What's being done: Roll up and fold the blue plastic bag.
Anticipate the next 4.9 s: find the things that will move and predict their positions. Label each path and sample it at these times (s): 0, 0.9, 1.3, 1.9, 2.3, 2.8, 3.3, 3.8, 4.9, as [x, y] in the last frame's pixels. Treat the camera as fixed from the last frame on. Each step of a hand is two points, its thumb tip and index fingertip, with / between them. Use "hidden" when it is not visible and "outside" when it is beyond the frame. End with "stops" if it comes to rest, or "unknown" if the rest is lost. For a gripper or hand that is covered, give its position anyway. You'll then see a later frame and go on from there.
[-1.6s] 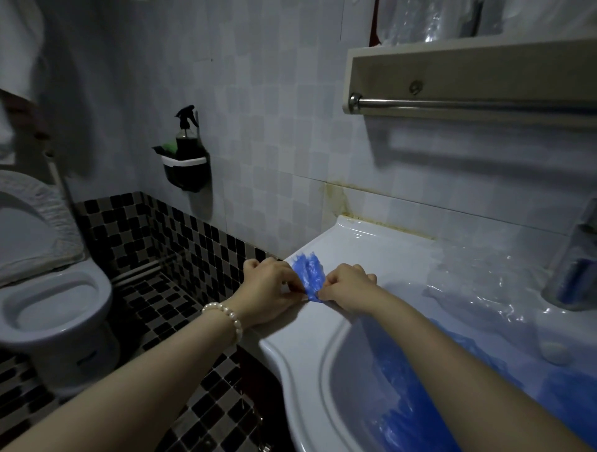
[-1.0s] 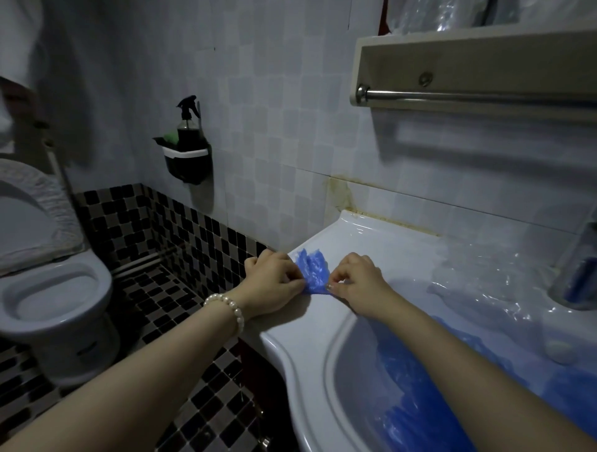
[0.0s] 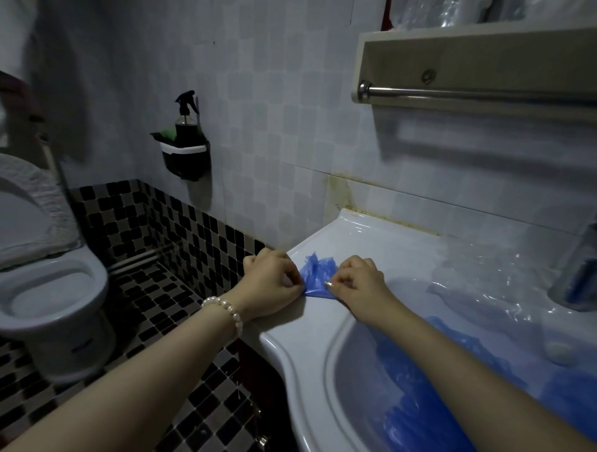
small folded blue plastic bag: [318, 277] [319, 275] [315, 278] [318, 281] [318, 284] [312, 286] [315, 290] [327, 285] [437, 259]
left hand: [303, 277]/[302, 279] [311, 282]/[307, 282] [306, 273]/[301, 277] [312, 275]/[305, 276] [314, 280]/[310, 276] [310, 273]/[305, 276] [313, 271]/[303, 271] [332, 282]/[317, 281] [408, 265]/[404, 250]
right hand: [323, 280]/[325, 288] [331, 271]/[336, 288] [315, 288]/[322, 284] [321, 277]/[327, 281] [321, 269]/[324, 274] [314, 290]/[322, 290] [321, 269]/[327, 275] [322, 277]/[328, 278] [440, 244]/[445, 247]

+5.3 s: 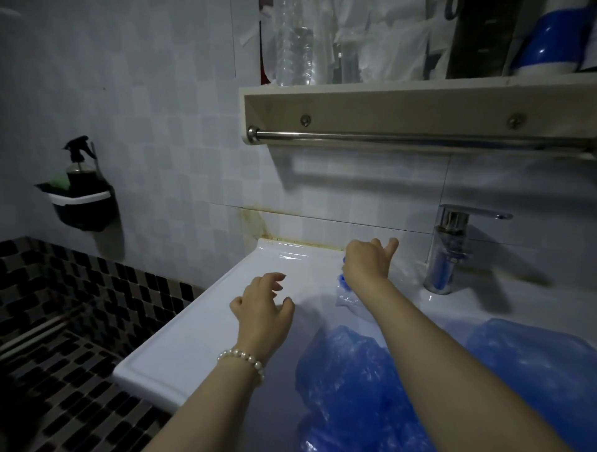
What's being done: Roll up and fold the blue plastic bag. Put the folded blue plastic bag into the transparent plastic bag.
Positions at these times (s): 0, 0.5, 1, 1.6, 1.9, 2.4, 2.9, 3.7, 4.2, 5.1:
small folded blue plastic bag: [343, 281] [373, 253] [374, 267] [373, 219] [376, 218] [311, 259] [263, 292] [262, 315] [262, 258] [265, 273]
transparent plastic bag: [353, 296] [374, 292] [406, 295] [377, 237] [355, 222] [272, 262] [232, 287] [215, 293] [245, 288] [251, 270]
left hand: [284, 294]/[284, 273] [304, 303]/[307, 290] [369, 307]/[379, 291] [386, 293]/[373, 267] [322, 282]/[332, 273] [249, 264]/[248, 260] [244, 285]/[220, 275] [200, 259]/[196, 261] [226, 298]/[231, 287] [264, 303]/[276, 291]
right hand: [354, 266]/[349, 260] [371, 246]/[376, 247] [374, 255]/[381, 257] [384, 214]/[379, 215] [381, 215]/[367, 212] [308, 260]/[298, 255] [260, 279]/[266, 280] [265, 307]/[264, 307] [269, 251]/[272, 256] [274, 267]/[271, 255]

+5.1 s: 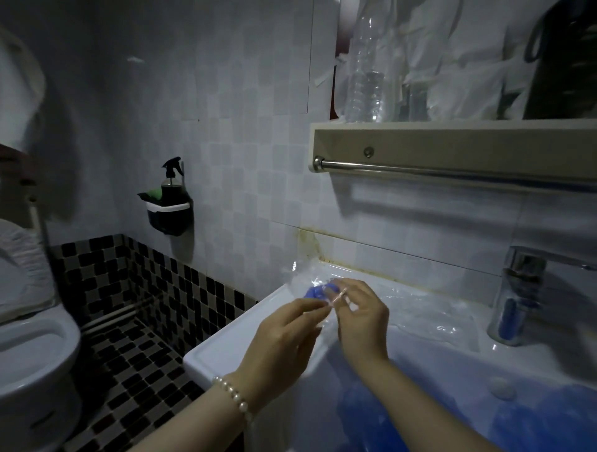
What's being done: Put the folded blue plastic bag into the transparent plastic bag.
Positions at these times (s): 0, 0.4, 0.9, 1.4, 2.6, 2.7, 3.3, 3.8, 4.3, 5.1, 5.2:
small folded blue plastic bag: [320, 293] [306, 299] [288, 297] [283, 300] [309, 320] [307, 322] [300, 316] [300, 313] [301, 318] [280, 308] [278, 307]
transparent plastic bag: [315, 287] [309, 304] [294, 307] [292, 311] [318, 356] [317, 357] [312, 358] [318, 357] [321, 361] [310, 346] [308, 348]
left hand: [317, 320]/[329, 310] [293, 272]/[314, 300] [302, 311]/[308, 296] [296, 321]/[305, 303] [309, 309]/[310, 329] [302, 301]/[307, 326] [308, 341]/[303, 332] [313, 341]/[311, 322] [301, 315]/[312, 321] [273, 305]/[289, 309] [268, 304]/[286, 308]
right hand: [328, 288]/[327, 276] [322, 294]/[315, 286] [314, 301]/[308, 291] [307, 310]/[312, 318] [311, 335]/[325, 352] [308, 340]/[318, 358] [311, 321]/[321, 340] [320, 309]/[322, 321] [308, 312]/[314, 325] [343, 363]/[340, 371] [340, 378]/[339, 387]

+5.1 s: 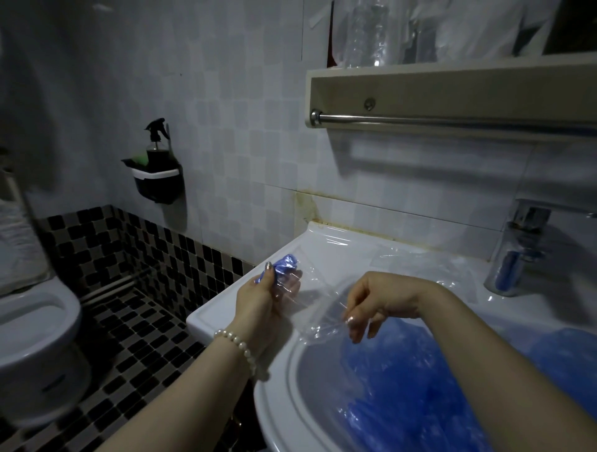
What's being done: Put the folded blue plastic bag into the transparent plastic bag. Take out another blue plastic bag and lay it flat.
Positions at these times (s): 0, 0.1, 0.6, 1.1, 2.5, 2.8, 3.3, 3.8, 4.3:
small folded blue plastic bag: [281, 267] [279, 267] [302, 275] [323, 270] [342, 250] stops
transparent plastic bag: [312, 303] [311, 305] [328, 315] [328, 316] [356, 261] stops
blue plastic bag with elastic edge: [396, 359] [396, 359] [396, 359] [396, 359] [382, 332] [362, 261] [351, 294] [340, 295] [307, 280]
left hand: [274, 266]/[290, 269] [269, 264]/[287, 269] [299, 267]/[304, 278] [325, 279]/[311, 269] [345, 280]/[342, 279] [346, 290]/[310, 232] [330, 292]/[306, 253] [302, 262]/[297, 255] [247, 240]/[245, 248]
right hand: [346, 318]/[344, 325] [343, 332]/[343, 339] [342, 254]/[324, 279] [334, 263]/[336, 272] [378, 291]/[380, 302] [365, 249]/[366, 262] [342, 266]/[337, 277] [360, 236]/[364, 230] [354, 248]/[372, 274]

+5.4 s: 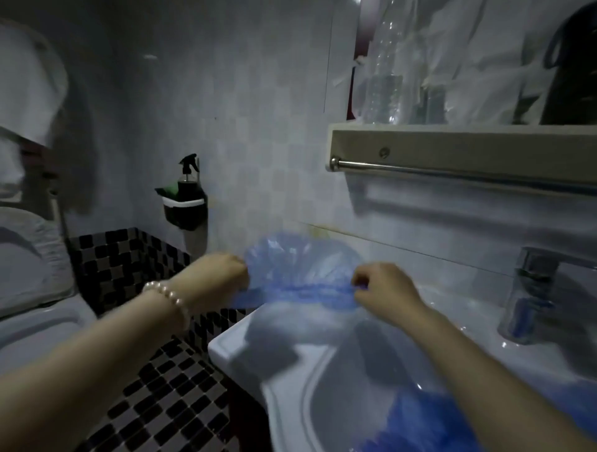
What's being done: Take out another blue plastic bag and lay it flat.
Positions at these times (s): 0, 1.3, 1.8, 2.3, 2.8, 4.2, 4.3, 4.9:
blue plastic bag with elastic edge: [300, 275] [305, 229] [294, 309] [294, 310] [296, 309] [288, 321] [295, 324] [286, 305]
left hand: [228, 291]/[224, 290] [254, 270]/[256, 274] [243, 355]/[248, 359] [242, 353]/[243, 362] [258, 342]/[268, 337] [256, 278]/[266, 281] [275, 272]/[281, 272] [287, 312]/[287, 313]
right hand: [360, 287]/[354, 284] [370, 266]/[357, 265] [333, 346]/[331, 349] [337, 342]/[337, 348] [319, 340]/[329, 347] [326, 283]/[325, 294] [317, 252]/[316, 261] [298, 294]/[294, 280]

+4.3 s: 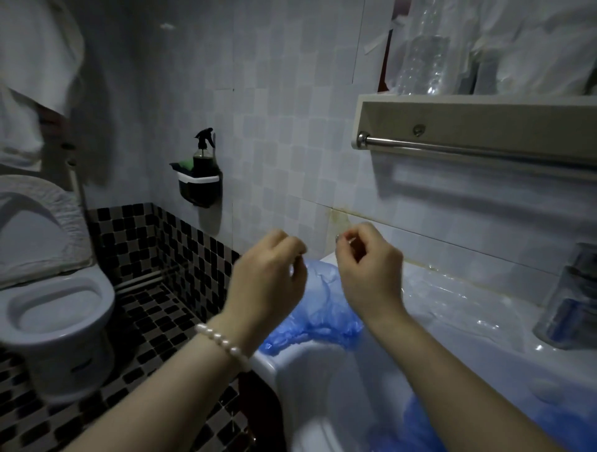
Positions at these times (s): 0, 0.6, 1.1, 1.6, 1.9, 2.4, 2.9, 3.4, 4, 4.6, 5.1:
blue plastic bag with elastic edge: [314, 312] [303, 291] [297, 294] [291, 297] [289, 307] [306, 334] [306, 332] [307, 336] [306, 333] [301, 312] [303, 314]
left hand: [294, 255]/[301, 256] [303, 298]/[304, 298] [302, 301]/[309, 277] [306, 304]/[314, 288] [280, 283]/[286, 274] [314, 294]/[315, 279] [318, 363]/[289, 293] [326, 374]/[288, 296] [253, 352]/[290, 329] [262, 301]/[266, 322] [272, 284]/[263, 295]
right hand: [342, 235]/[341, 245] [315, 279]/[312, 265] [307, 289]/[309, 271] [306, 295]/[310, 279] [300, 298]/[307, 278] [316, 314]/[310, 289] [287, 305]/[287, 281] [291, 295]/[294, 274] [358, 368]/[323, 327] [343, 332]/[345, 335] [347, 288]/[348, 294]

